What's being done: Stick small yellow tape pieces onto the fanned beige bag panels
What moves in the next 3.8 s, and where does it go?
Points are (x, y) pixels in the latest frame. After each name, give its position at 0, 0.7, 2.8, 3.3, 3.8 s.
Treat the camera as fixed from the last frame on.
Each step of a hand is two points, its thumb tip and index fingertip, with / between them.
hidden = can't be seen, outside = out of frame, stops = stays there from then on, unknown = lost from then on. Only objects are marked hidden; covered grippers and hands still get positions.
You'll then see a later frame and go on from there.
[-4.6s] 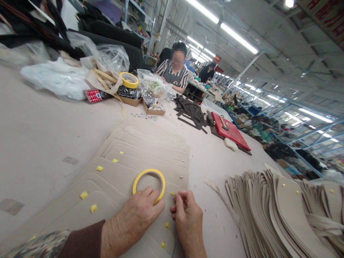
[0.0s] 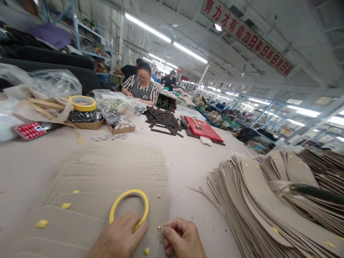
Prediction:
right hand: (162, 227)/(163, 233) (163, 225)/(162, 224) unknown

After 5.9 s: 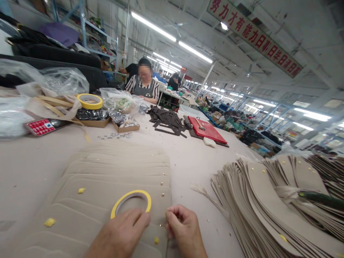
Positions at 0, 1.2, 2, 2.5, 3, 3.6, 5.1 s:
yellow tape roll: (131, 209) (130, 210) (133, 217) hidden hidden (131, 203) (121, 197)
small yellow tape piece: (166, 214) (157, 238) stops
left hand: (135, 228)/(146, 232) (130, 233)/(142, 237) (139, 233)/(154, 213) unknown
right hand: (164, 213)/(165, 218) (167, 231)/(164, 238) (160, 234)/(151, 229) unknown

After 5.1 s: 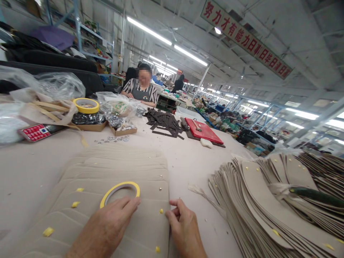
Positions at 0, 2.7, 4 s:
yellow tape roll: (120, 200) (147, 198) (131, 206)
left hand: (127, 211)/(140, 207) (144, 210)/(151, 199) (144, 215)/(148, 229)
right hand: (168, 211)/(167, 206) (193, 196)/(194, 182) (157, 216)/(154, 221)

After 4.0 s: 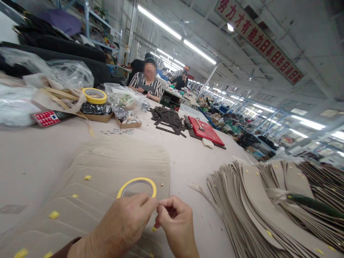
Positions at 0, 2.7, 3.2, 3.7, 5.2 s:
yellow tape roll: (137, 195) hidden (141, 201) (136, 195) (134, 188)

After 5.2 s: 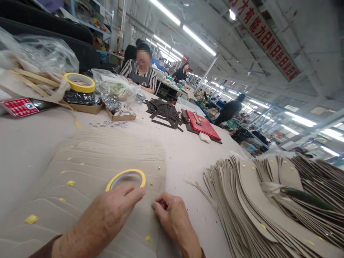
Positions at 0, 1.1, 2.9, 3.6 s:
yellow tape roll: (126, 186) (120, 203) (115, 189) (116, 191)
left hand: (134, 196)/(143, 199) (126, 214)/(144, 201) (124, 202)/(133, 208) (118, 208)/(128, 213)
right hand: (157, 204)/(153, 208) (155, 217)/(150, 216) (151, 202)/(152, 206) (150, 209)/(147, 205)

